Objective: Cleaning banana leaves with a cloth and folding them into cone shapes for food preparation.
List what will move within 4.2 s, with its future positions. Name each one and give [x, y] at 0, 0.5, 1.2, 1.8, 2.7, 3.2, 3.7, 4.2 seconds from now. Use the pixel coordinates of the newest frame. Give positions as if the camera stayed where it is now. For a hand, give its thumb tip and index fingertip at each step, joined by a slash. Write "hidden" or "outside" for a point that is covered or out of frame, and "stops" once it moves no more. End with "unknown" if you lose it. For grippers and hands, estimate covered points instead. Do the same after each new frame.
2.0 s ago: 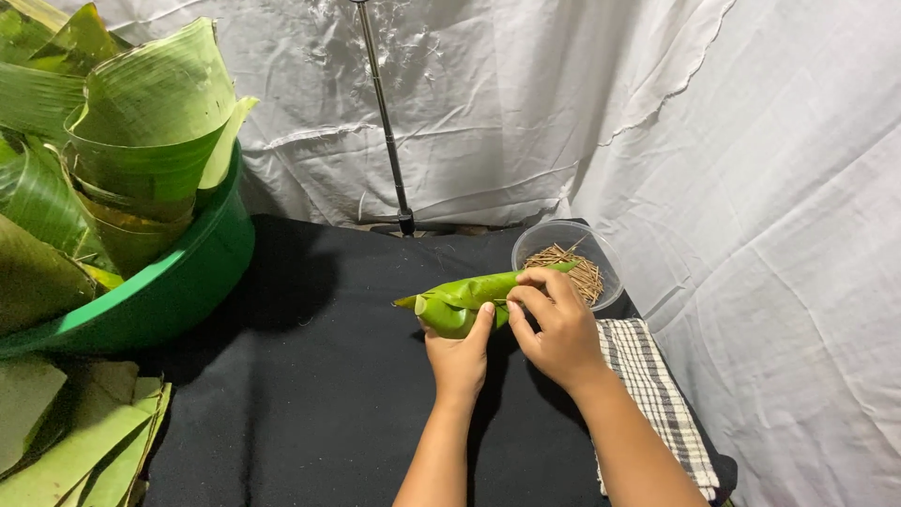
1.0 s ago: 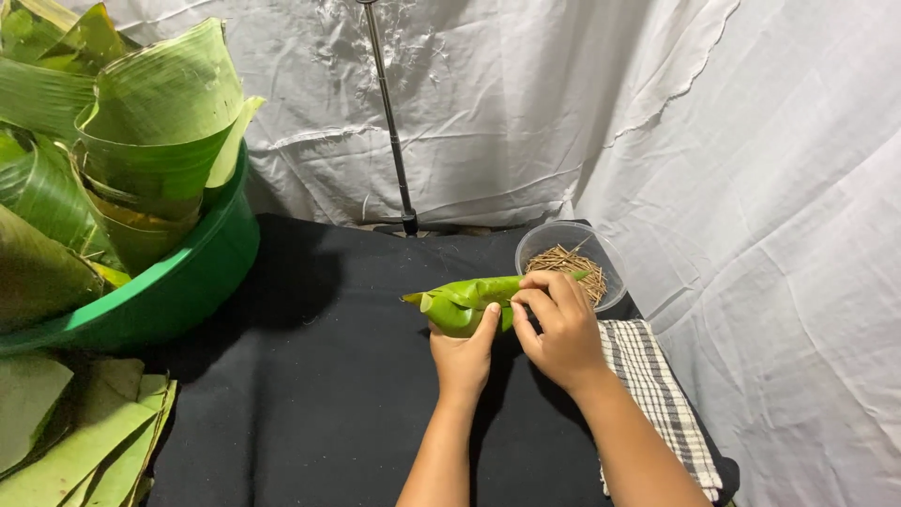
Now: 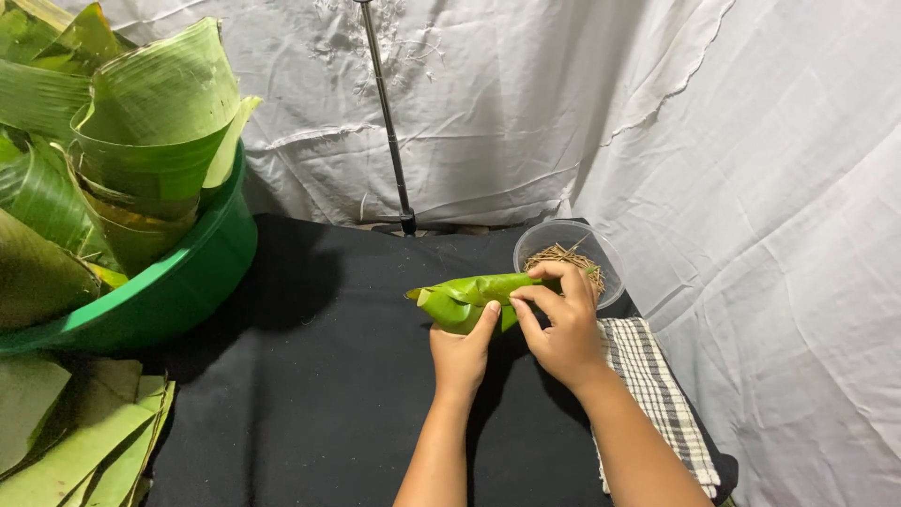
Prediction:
right hand: [512, 294]/[517, 298] [520, 298]/[526, 299] [519, 305]/[520, 310] [516, 303]/[517, 308] [516, 316]/[514, 317] [515, 308]/[517, 312] [514, 307]/[515, 313] [507, 312]/[510, 313]

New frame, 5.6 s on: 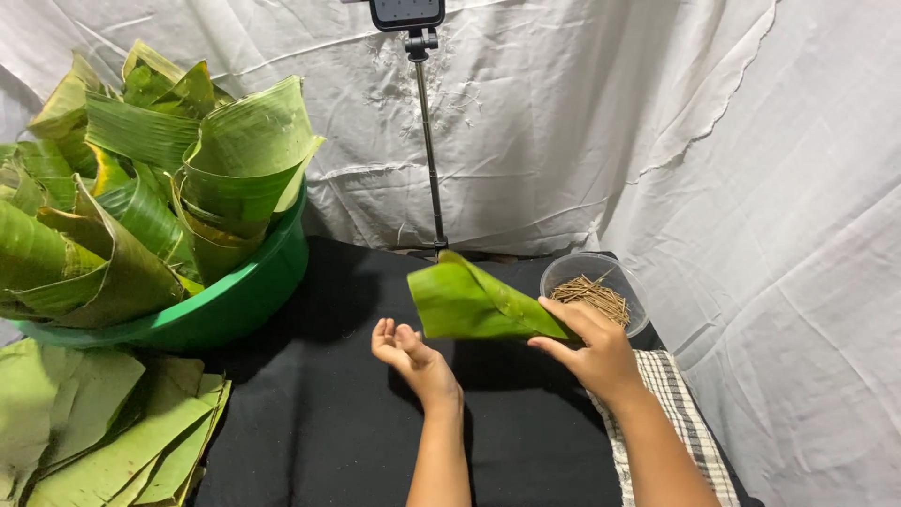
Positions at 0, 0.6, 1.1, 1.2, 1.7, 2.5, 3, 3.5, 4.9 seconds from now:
folded banana leaf cone: [479, 306] [439, 316] [438, 321] [436, 328] [443, 262] outside [43, 253] stops
flat rectangular banana leaf: [129, 448] [129, 448] [129, 448] [129, 448] [129, 448] [129, 448] [129, 448] [129, 448] [155, 441]
left hand: [400, 324]/[379, 322] [443, 331]/[462, 306] [386, 332]/[409, 306] [375, 344]/[415, 307] [390, 297]/[344, 275] outside [100, 322]/[48, 281] outside/[173, 441] [211, 452]/[222, 429]
right hand: [533, 341]/[538, 300] [507, 375]/[496, 345] [511, 369]/[497, 343] [507, 376]/[499, 333] [444, 334]/[499, 250] outside [73, 292]/[82, 245] [218, 448]/[206, 411] [238, 443]/[205, 446]

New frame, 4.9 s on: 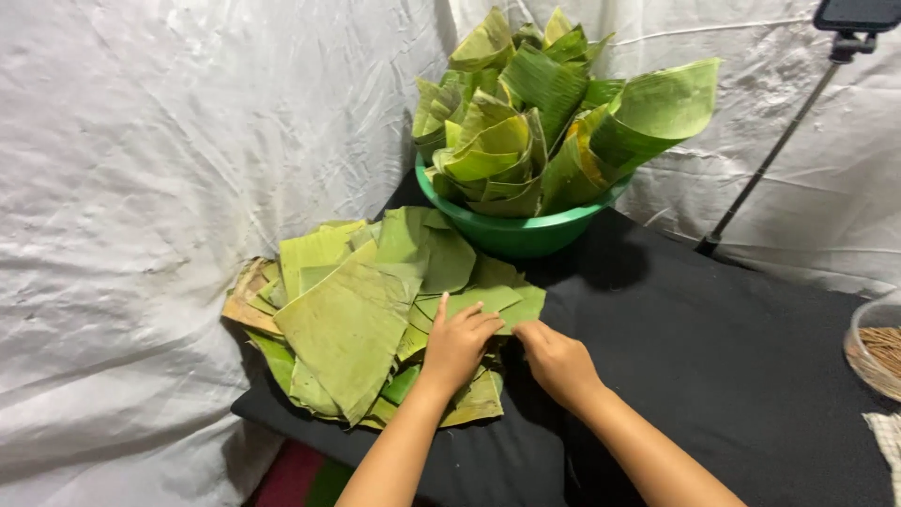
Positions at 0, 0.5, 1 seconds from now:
flat rectangular banana leaf: [486, 308] [657, 367] [716, 432]
left hand: [488, 335]/[501, 322] [558, 363]/[574, 345] [581, 433]/[581, 379]
right hand: [530, 336]/[512, 328] [801, 469]/[792, 465] outside

